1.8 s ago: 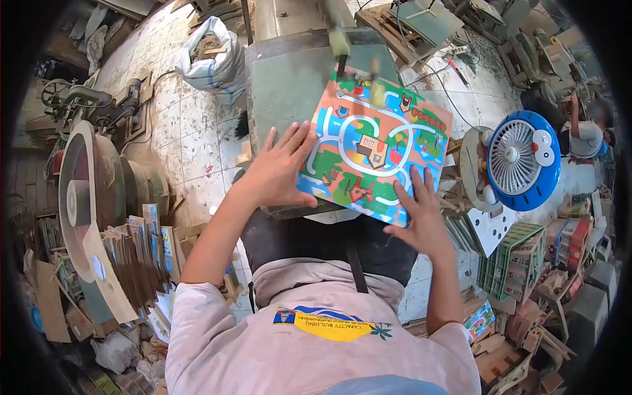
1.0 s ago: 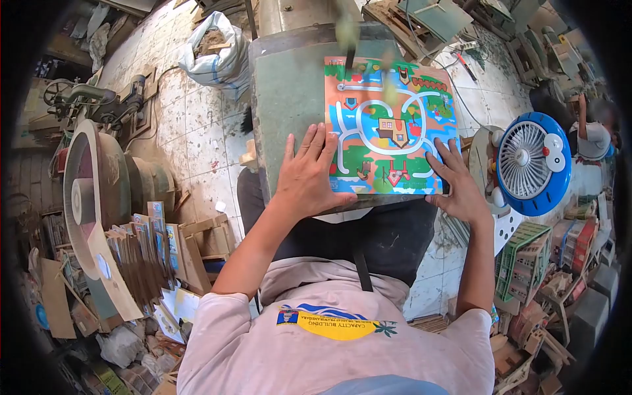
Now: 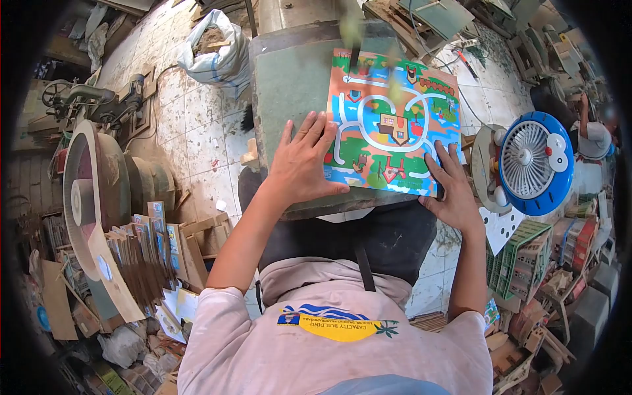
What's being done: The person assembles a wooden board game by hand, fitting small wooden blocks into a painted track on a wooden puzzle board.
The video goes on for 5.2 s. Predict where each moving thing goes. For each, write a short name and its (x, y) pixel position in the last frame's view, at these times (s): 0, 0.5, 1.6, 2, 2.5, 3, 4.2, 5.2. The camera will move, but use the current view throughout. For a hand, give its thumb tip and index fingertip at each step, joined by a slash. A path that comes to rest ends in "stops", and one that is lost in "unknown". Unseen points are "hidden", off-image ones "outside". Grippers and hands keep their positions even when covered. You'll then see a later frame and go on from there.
colorful wooden maze puzzle board: (393, 123) (392, 123) (391, 124) (390, 126) (390, 126) (387, 129) (336, 155) (343, 148)
left hand: (340, 190)/(331, 124) (337, 185)/(331, 119) (339, 180)/(331, 136) (328, 175)/(329, 129) (325, 173)/(328, 126) (317, 165)/(327, 120) (325, 122)/(317, 82) (323, 128)/(303, 89)

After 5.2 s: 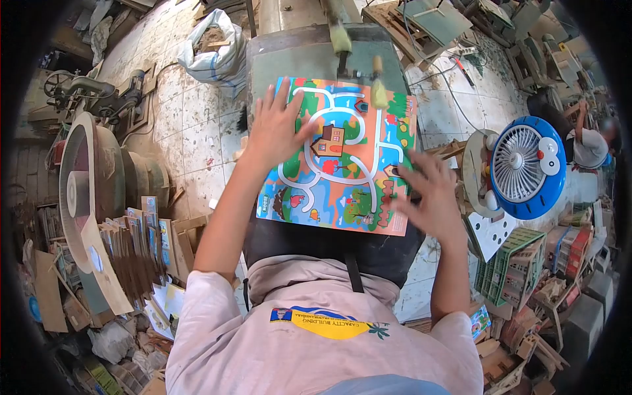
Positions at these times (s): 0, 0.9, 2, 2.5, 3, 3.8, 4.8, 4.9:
colorful wooden maze puzzle board: (334, 147) (304, 133) (299, 105) (298, 105) (297, 105) (298, 111) stops
left hand: (315, 128)/(298, 89) (238, 178)/(219, 161) (224, 130)/(225, 118) (227, 137)/(227, 124) (230, 149)/(228, 135) (246, 178)/(238, 158) (268, 204)/(253, 153) (275, 206)/(256, 157)
right hand: (389, 208)/(397, 169) (353, 148)/(361, 121) (329, 190)/(348, 128) (338, 183)/(351, 121) (347, 177)/(355, 114) (370, 170)/(358, 108) (363, 164)/(362, 115) (366, 163)/(362, 113)

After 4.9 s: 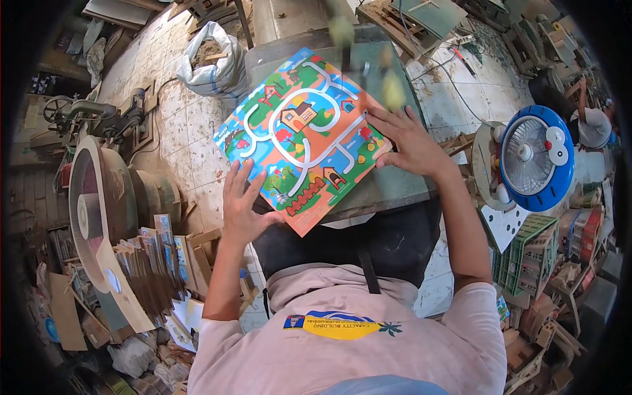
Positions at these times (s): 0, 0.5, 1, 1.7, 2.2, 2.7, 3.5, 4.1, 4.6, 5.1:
colorful wooden maze puzzle board: (302, 126) (306, 129) (308, 132) (312, 134) (316, 135) (318, 135) (322, 131) (327, 134) (329, 134) (336, 131)
left hand: (288, 219)/(264, 172) (314, 226)/(282, 184) (315, 227)/(310, 166) (353, 221)/(323, 166) (304, 224)/(306, 159) (311, 215)/(308, 156) (352, 208)/(323, 155) (306, 130)/(305, 101) (311, 135)/(299, 106) (314, 135)/(292, 109)
right hand: (374, 168)/(367, 118) (383, 159)/(369, 111) (377, 176)/(381, 121) (388, 156)/(376, 103) (352, 234)/(361, 177) (361, 217)/(368, 158) (390, 197)/(380, 138) (380, 194)/(391, 156) (398, 176)/(397, 132) (394, 186)/(395, 145)

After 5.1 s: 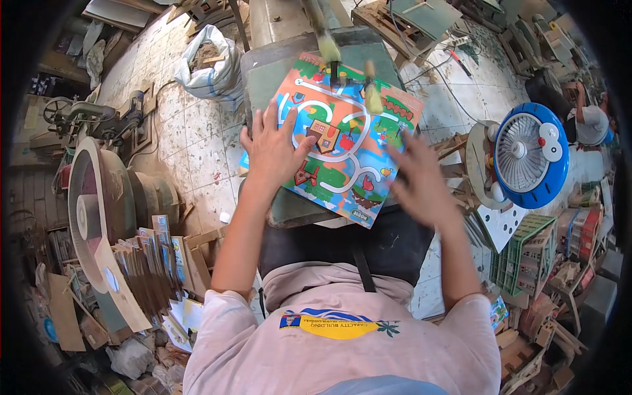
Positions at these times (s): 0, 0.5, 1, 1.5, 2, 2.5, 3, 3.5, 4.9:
colorful wooden maze puzzle board: (330, 131) (332, 132) (333, 126) (337, 123) (339, 116) (339, 111) (333, 109) (330, 109) (330, 103)
left hand: (308, 135)/(288, 110) (312, 145)/(305, 110) (324, 143)/(302, 114) (306, 150)/(300, 115) (330, 158)/(306, 124) (286, 181)/(275, 148) (289, 205)/(291, 159) (274, 156)/(248, 114) (277, 159)/(247, 135)
right hand: (388, 185)/(388, 144) (363, 217)/(373, 169) (396, 194)/(390, 144) (382, 188)/(390, 159) (404, 144)/(413, 118) (384, 187)/(384, 144) (386, 164)/(390, 133) (353, 168)/(372, 139) (358, 132)/(372, 104)

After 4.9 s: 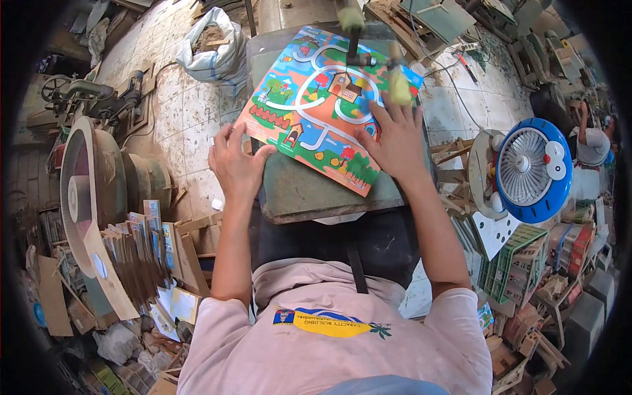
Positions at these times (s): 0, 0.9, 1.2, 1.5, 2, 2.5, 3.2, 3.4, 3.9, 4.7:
colorful wooden maze puzzle board: (335, 96) (343, 96) (345, 95) (351, 95) (352, 94) (358, 93) (358, 93) (359, 93) (366, 100) (368, 110)
left hand: (275, 150)/(245, 123) (313, 192)/(301, 134) (302, 187)/(297, 128) (291, 179)/(291, 124) (299, 163)/(286, 118) (294, 156)/(285, 108) (323, 158)/(276, 129) (330, 154)/(276, 123) (317, 146)/(273, 102) (336, 186)/(319, 119)
right hand: (362, 129)/(379, 101) (355, 139)/(362, 110) (356, 140)/(363, 112) (361, 155)/(365, 111) (351, 165)/(362, 117) (345, 160)/(361, 118) (363, 162)/(373, 113) (366, 168)/(369, 116) (350, 163)/(369, 118) (355, 183)/(372, 125)

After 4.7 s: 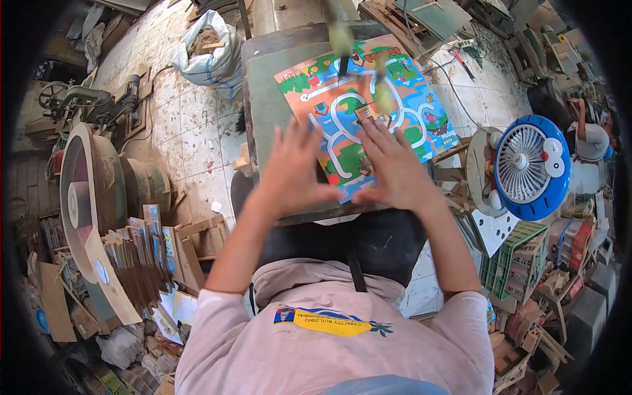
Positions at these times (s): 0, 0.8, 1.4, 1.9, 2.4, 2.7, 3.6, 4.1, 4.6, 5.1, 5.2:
left hand: (333, 188)/(315, 121) (328, 195)/(325, 141) (303, 183)/(320, 129) (313, 184)/(316, 134) (305, 174)/(315, 126) (301, 170)/(314, 121) (292, 160)/(309, 116) (311, 164)/(307, 123) (306, 159)/(306, 117) (301, 152)/(305, 112) (300, 152)/(305, 111)
right hand: (353, 184)/(369, 126) (351, 194)/(359, 130) (329, 188)/(350, 130) (355, 189)/(371, 133) (349, 183)/(368, 129) (345, 179)/(367, 131) (342, 167)/(361, 127) (373, 126)/(376, 82) (379, 122)/(383, 73) (377, 126)/(387, 80) (377, 126)/(393, 83)

